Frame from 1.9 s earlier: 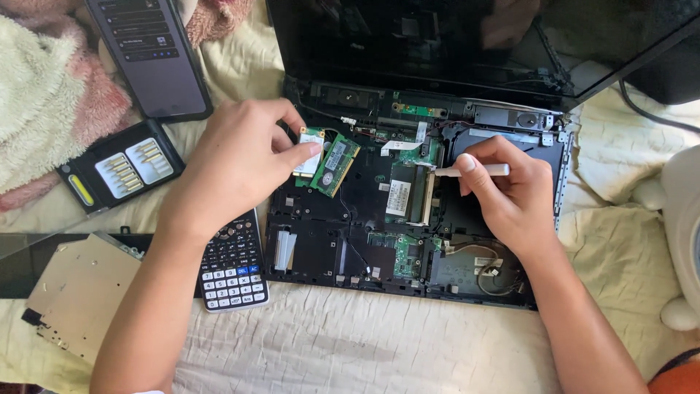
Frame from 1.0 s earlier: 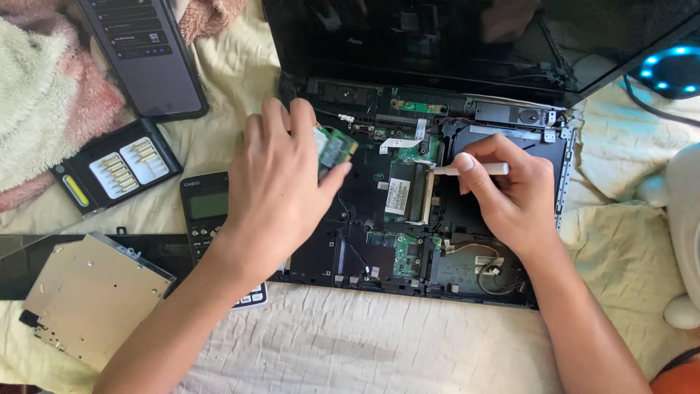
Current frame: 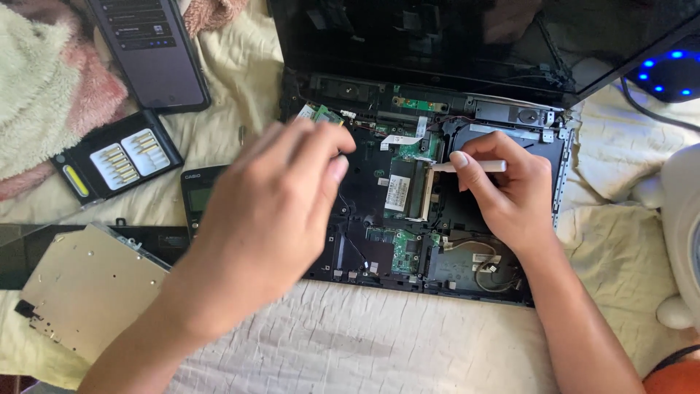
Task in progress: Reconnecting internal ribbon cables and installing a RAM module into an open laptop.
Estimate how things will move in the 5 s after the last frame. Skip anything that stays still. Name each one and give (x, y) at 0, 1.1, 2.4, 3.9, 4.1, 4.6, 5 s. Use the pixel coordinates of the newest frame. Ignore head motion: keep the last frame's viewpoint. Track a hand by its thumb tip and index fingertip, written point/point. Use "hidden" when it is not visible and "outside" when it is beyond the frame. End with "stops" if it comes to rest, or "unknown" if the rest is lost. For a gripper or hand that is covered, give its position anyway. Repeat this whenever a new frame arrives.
white precision screwdriver: (470, 166) (313, 155) hidden hidden hidden hidden hidden
left hand: (335, 164)/(341, 149) (281, 200)/(289, 159) (282, 201)/(288, 163) (281, 204)/(288, 168) stops
right hand: (456, 154)/(462, 166) (312, 160)/(310, 152) (297, 166)/(311, 175) (286, 174)/(296, 169) (296, 166)/(282, 164) (295, 166)/(261, 154) (298, 165)/(254, 148)

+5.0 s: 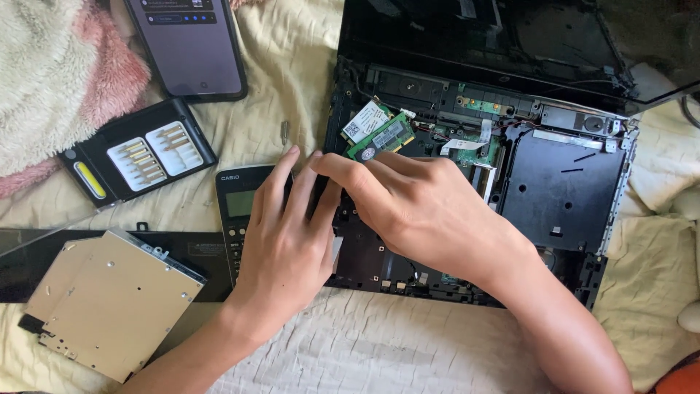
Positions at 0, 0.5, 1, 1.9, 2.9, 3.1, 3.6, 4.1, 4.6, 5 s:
right hand: (362, 176)/(318, 158) (391, 185)/(324, 155) (362, 184)/(344, 173) (383, 208)/(339, 182) (357, 190)/(340, 176) (357, 193)/(352, 176) (355, 195)/(349, 173) (377, 201)/(321, 158) (358, 195)/(321, 160) (337, 199)/(354, 175)

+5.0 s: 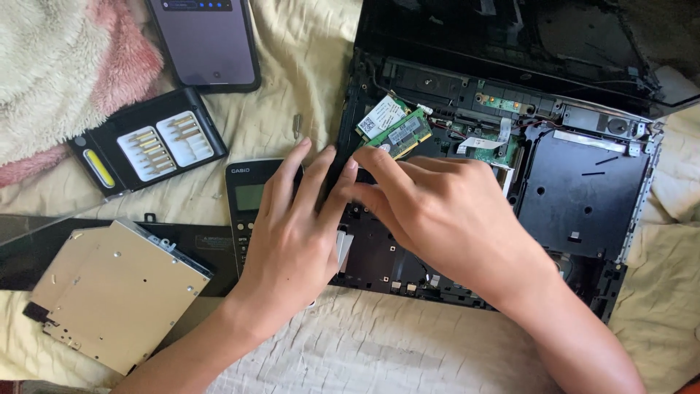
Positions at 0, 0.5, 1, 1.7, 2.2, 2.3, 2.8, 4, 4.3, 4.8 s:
right hand: (350, 194)/(369, 170) (361, 190)/(368, 163) (364, 187)/(382, 183) (377, 184)/(359, 170) (377, 184)/(367, 170) (373, 187)/(373, 170) (380, 201)/(366, 187) (367, 208)/(371, 201) (368, 206)/(374, 202) (358, 212)/(366, 200)

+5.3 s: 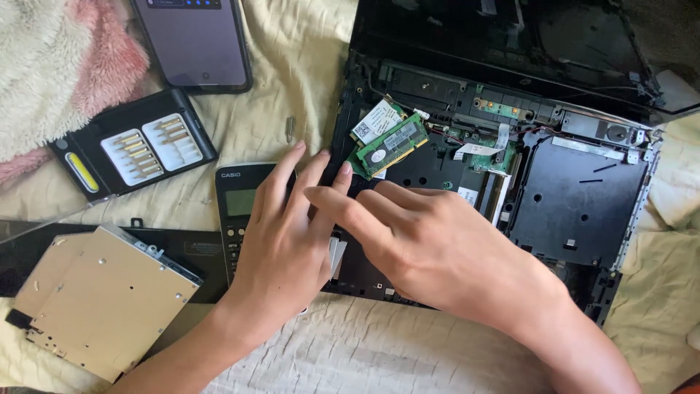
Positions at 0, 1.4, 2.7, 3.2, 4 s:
right hand: (367, 218)/(318, 196) (358, 240)/(351, 223) (354, 231)/(347, 209) (379, 227)/(326, 212) (345, 231)/(354, 204)

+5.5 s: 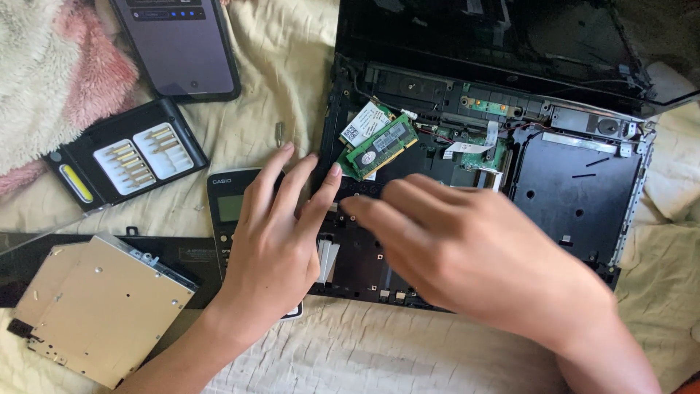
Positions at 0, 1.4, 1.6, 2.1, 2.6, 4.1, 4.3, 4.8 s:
right hand: (382, 232)/(355, 208) (409, 216)/(455, 239) (400, 213)/(443, 237) (423, 228)/(383, 219) (426, 233)/(380, 229) (433, 234)/(391, 230) (425, 238)/(386, 228) (428, 239)/(408, 241)

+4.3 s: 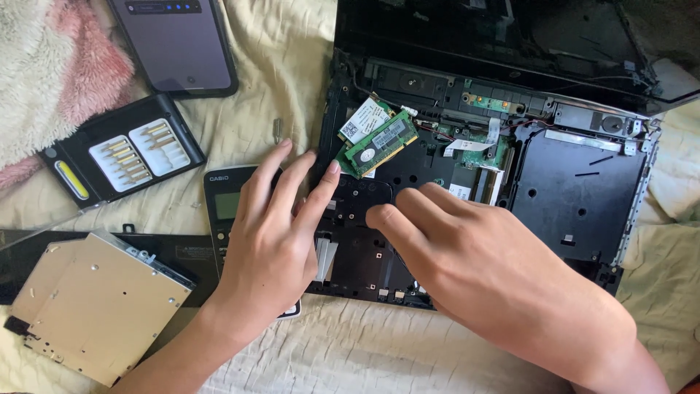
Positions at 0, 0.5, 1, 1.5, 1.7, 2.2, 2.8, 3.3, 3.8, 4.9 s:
right hand: (424, 236)/(384, 226) (427, 237)/(406, 239) (382, 236)/(430, 244) (423, 251)/(388, 235) (375, 252)/(434, 249) (405, 242)/(430, 248) (414, 243)/(433, 244) (436, 237)/(413, 234) (425, 233)/(436, 253) (401, 235)/(426, 243)

